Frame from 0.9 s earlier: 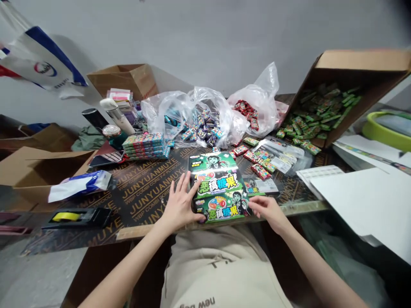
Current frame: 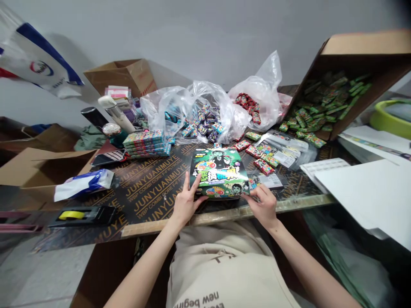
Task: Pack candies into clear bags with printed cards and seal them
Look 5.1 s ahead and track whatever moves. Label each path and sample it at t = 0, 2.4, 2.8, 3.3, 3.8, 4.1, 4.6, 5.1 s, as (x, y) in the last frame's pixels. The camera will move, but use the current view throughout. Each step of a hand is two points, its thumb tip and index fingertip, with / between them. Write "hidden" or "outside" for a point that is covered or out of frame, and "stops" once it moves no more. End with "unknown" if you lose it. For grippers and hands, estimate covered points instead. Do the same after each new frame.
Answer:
green candy display box: (220, 174) (171, 213) (171, 213) (171, 213) (171, 213) (197, 218) (209, 208) (211, 207)
strip of clear tape: hidden hidden hidden (101, 222) (112, 219) (223, 239) (220, 232) hidden
left hand: (204, 195)/(199, 175) (100, 226)/(83, 226) (96, 227)/(90, 226) (99, 226)/(92, 226) (96, 234)/(87, 233) (223, 238)/(220, 216) (209, 234)/(222, 212) (221, 234)/(223, 212)
right hand: (245, 193)/(253, 200) (126, 190)/(124, 183) (68, 231)/(82, 228) (100, 223)/(109, 224) (128, 204)/(135, 205) (224, 257)/(226, 254) (225, 242)/(225, 248) (233, 238)/(242, 251)

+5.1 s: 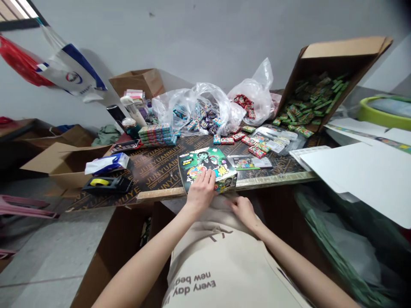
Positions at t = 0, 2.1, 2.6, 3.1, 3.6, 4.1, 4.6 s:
right hand: (226, 199)/(233, 210) (155, 200)/(144, 187) (148, 199)/(144, 184) (327, 149)/(334, 147) (259, 154)/(257, 151) (266, 136)/(274, 125) (271, 135)/(275, 129)

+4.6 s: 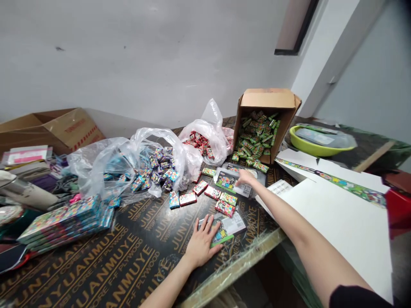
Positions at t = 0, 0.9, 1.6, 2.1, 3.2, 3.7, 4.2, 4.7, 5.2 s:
clear bag with printed card: hidden hidden hidden hidden hidden (156, 235) outside outside (115, 288)
clear bag with printed card: (232, 182) (206, 207) (199, 210) (198, 210) (208, 219) (199, 228) stops
clear bag with printed card: hidden (237, 173) (238, 175) (236, 175) (205, 207) (204, 204) stops
left hand: (221, 247)/(220, 223) (212, 244)/(218, 233) (211, 237)/(214, 226) (212, 232)/(209, 217) (202, 232)/(200, 226) (163, 241)/(162, 223) (123, 289)/(146, 273) (111, 285)/(130, 275) (102, 272)/(112, 280)
right hand: (236, 185)/(238, 176) (204, 203)/(202, 195) (245, 185)/(236, 170) (247, 176)/(243, 171) (216, 213)/(203, 202) (172, 255)/(161, 244) (132, 281)/(142, 263) (135, 261)/(141, 238) (121, 295)/(124, 282)

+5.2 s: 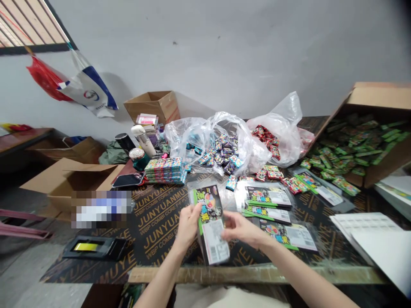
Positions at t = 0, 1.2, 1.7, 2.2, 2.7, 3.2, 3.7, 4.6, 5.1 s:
clear bag with printed card: (211, 222) (227, 236) (228, 237) (204, 216) (191, 239) (192, 240) (190, 229) (193, 218) (194, 223)
blue candy pack: (231, 182) (231, 182) (231, 182) (231, 182) (219, 194) (227, 221) (220, 233) (208, 205) (203, 193)
left hand: (207, 207)/(208, 216) (224, 215)/(225, 211) (223, 220)/(225, 218) (184, 207)/(181, 204) (200, 215)/(197, 207) (205, 255)/(210, 219) (198, 242)/(199, 208) (205, 228)/(212, 200) (213, 232)/(216, 214)
right hand: (221, 228)/(217, 222) (236, 212)/(231, 210) (235, 215)/(230, 214) (222, 220)/(219, 204) (221, 203)/(215, 183) (230, 233)/(226, 207) (227, 247)/(219, 214) (229, 164)/(231, 153) (214, 156)/(217, 151)

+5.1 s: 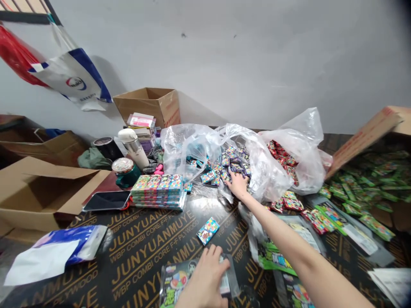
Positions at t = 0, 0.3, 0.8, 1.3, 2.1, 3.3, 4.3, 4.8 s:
clear bag with printed card: (198, 281) (200, 294) (200, 294) (202, 300) (213, 294) outside outside (224, 302)
purple candy pack: (232, 175) (220, 207) (240, 277) (262, 298) hidden hidden hidden hidden
red candy pack: hidden hidden (282, 205) (282, 205) (282, 205) (231, 254) (248, 287) hidden
left hand: (228, 307)/(230, 270) (229, 267)/(228, 247) (239, 281)/(225, 249) outside/(238, 271) outside/(225, 260) (262, 272)/(240, 242) outside/(239, 273) outside/(231, 261)
right hand: (226, 177)/(228, 170) (233, 206)/(227, 201) (250, 303)/(253, 248) outside/(270, 271) outside/(262, 274) outside/(275, 284) outside/(265, 281) (298, 211)/(308, 200)

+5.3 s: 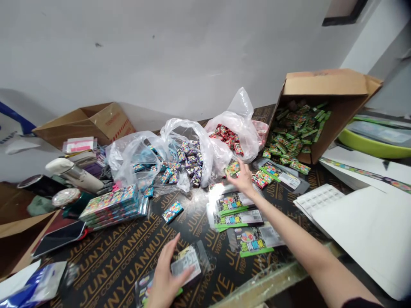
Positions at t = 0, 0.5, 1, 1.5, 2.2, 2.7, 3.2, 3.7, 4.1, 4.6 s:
clear bag with printed card: (170, 274) (165, 294) (164, 293) (177, 272) (210, 284) (210, 294) (217, 294) (221, 290) (198, 251) (173, 274)
green candy pack: (234, 168) (201, 260) (205, 260) (181, 234) hidden hidden hidden hidden hidden hidden
left hand: (188, 265)/(181, 236) (196, 246)/(185, 228) (179, 307)/(175, 253) (187, 264)/(168, 239) (195, 245)/(195, 237) (204, 249)/(201, 242) (207, 250)/(208, 247) (210, 252)/(211, 254) (181, 235)/(180, 228) (173, 237)/(171, 231)
right hand: (227, 180)/(234, 162) (214, 280)/(209, 243) (210, 284)/(203, 238) (197, 243)/(204, 215) (213, 231)/(213, 218) (214, 240)/(213, 236) (218, 242)/(217, 243) (226, 253)/(218, 244) (288, 203)/(292, 194) (311, 205)/(312, 208)

